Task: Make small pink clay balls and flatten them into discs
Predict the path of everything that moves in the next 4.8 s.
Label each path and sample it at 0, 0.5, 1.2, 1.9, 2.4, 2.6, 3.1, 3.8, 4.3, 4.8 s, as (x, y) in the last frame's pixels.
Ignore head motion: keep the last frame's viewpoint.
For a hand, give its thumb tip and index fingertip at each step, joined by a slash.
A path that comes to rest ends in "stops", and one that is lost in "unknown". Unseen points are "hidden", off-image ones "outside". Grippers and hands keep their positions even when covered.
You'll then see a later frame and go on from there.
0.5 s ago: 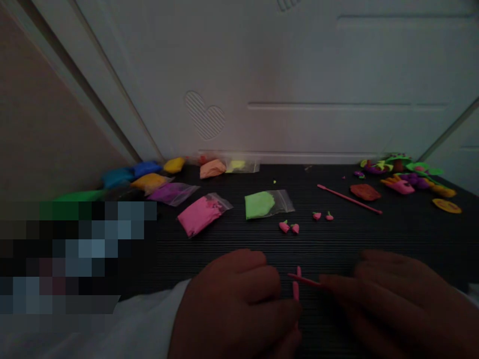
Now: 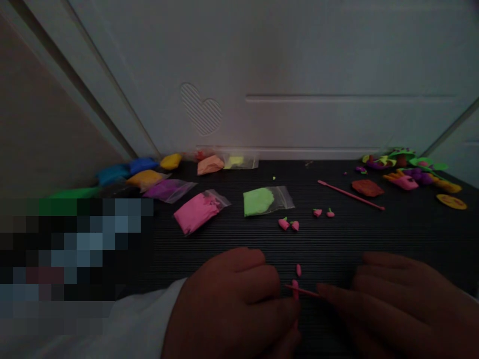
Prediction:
pink plastic clay knife: (305, 291) (301, 292) (303, 293) (313, 286) (309, 308) (309, 307) (304, 309) (304, 310) (312, 300) (310, 327)
pink clay piece: (296, 301) (295, 301) (295, 309) (299, 304) (298, 309) (298, 309) (295, 310) (294, 313) (298, 323) (298, 325)
left hand: (291, 322)/(283, 328) (291, 317)/(282, 327) (292, 319)/(287, 328) (292, 331)/(291, 337) (300, 340)/(290, 342) (300, 338)/(288, 341) (296, 338)/(289, 345) (295, 343)/(287, 349) outside outside
right hand: (347, 318)/(319, 295) (345, 313)/(316, 295) (344, 314)/(320, 302) (357, 298)/(328, 291) (356, 337)/(318, 313) (357, 335)/(318, 308) (346, 329)/(314, 312) (354, 343)/(318, 317) (373, 335)/(330, 310) (370, 353)/(328, 333)

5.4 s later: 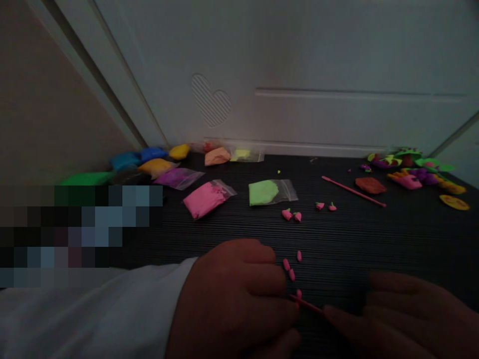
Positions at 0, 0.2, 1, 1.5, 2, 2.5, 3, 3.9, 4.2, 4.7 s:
pink plastic clay knife: (311, 306) (299, 300) (327, 243) (331, 246) stops
pink clay piece: (299, 294) (290, 289) (288, 296) (288, 296) (292, 295) (304, 307) (306, 308) (309, 311) (306, 316) (314, 317)
pink clay piece: (297, 305) (295, 305) (286, 307) (284, 298) (283, 290) (275, 268) stops
left hand: (296, 331)/(284, 335) (295, 325)/(282, 335) (283, 319)/(271, 297) (281, 308)/(285, 297) (277, 294)/(283, 293) (271, 272)/(278, 270) (274, 271)/(278, 269) stops
right hand: (352, 329)/(320, 314) (346, 328)/(316, 312) (345, 254)/(343, 246) (314, 314)/(302, 295) (309, 297)/(296, 297) (313, 310)/(304, 304) (323, 348)/(300, 320) outside/(300, 305) (328, 332)/(304, 302) (324, 323)/(314, 318)

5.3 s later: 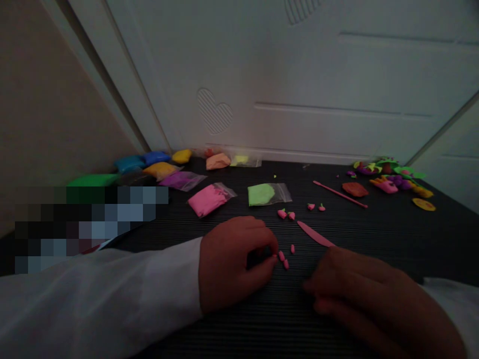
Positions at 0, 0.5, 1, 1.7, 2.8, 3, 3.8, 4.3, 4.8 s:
pink clay piece: (317, 298) (315, 293) (312, 281) hidden (311, 267) stops
pink clay piece: (275, 257) (274, 257) (275, 256) (299, 282) hidden hidden (310, 327) (329, 290) (327, 272)
left hand: (272, 259)/(275, 261) (272, 259)/(275, 259) (272, 259)/(275, 260) (296, 285)/(298, 279) (286, 254)/(288, 267) stops
right hand: (322, 305)/(311, 300) (323, 303)/(308, 295) (315, 289)/(310, 284) (316, 293)/(303, 272) (331, 354)/(304, 311) outside/(305, 310) (319, 329)/(304, 322) (333, 296)/(329, 293) (337, 280)/(320, 271)

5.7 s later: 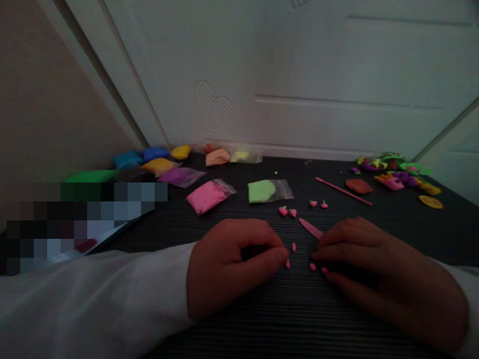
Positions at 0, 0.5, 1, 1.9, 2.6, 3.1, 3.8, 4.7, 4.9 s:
pink clay piece: (287, 263) (287, 263) (287, 263) (287, 263) (287, 263) (287, 263) (286, 259) (280, 256) (280, 253)
pink clay piece: (324, 270) (320, 266) (322, 257) (322, 265) stops
left hand: (285, 254)/(287, 268) (286, 254)/(287, 270) (285, 256)/(288, 269) (286, 254)/(287, 270) (274, 249)/(283, 250) (272, 252)/(285, 254) (271, 253)/(279, 258) (272, 259)/(276, 256) (272, 258)/(276, 255)
right hand: (334, 273)/(317, 266) (334, 268)/(325, 272) (340, 263)/(327, 266) (335, 269)/(325, 272) (337, 267)/(321, 266) (331, 269)/(318, 268) (333, 270)/(315, 262) (334, 269)/(318, 268) (332, 269)/(316, 266)

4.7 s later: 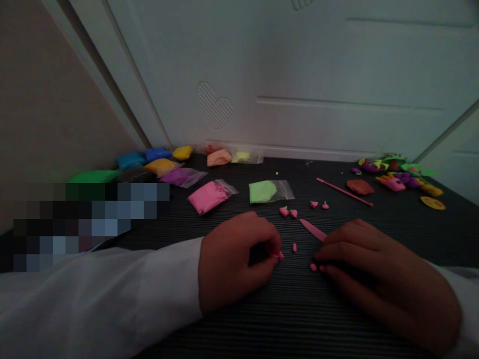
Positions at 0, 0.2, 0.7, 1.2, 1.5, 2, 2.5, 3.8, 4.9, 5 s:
pink clay piece: (276, 256) (276, 254) (283, 251) (278, 254) (274, 249) (274, 239) (278, 242) (277, 252) stops
pink clay piece: (281, 256) (281, 253) (284, 255) (280, 256) (282, 254) (287, 276) stops
left hand: (273, 259)/(277, 257) (273, 258)/(277, 255) (284, 255)/(285, 252) (288, 267)/(276, 258) (280, 256)/(285, 253) (277, 244)/(290, 236) (277, 246)/(296, 236) (289, 265)/(281, 255) (289, 264)/(283, 259) (291, 264)/(278, 263)

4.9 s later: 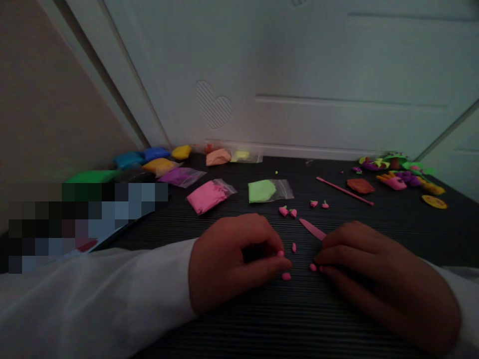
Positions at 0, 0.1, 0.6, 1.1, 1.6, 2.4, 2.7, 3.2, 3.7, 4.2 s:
pink clay piece: (280, 253) (278, 254) (281, 252) (274, 255) (294, 279) hidden hidden hidden hidden (350, 337)
left hand: (288, 264)/(282, 260) (289, 265)/(277, 264) (286, 261)/(290, 260) (290, 263)/(268, 268) (304, 304)/(301, 290) (286, 276)/(293, 277) stops
right hand: (332, 271)/(313, 268) (332, 271)/(313, 268) (334, 271)/(314, 266) (340, 263)/(317, 257) (332, 293)/(310, 278) (329, 306)/(315, 303) (348, 341)/(315, 307) (354, 334)/(330, 325) (346, 348)/(328, 323) (354, 337)/outside

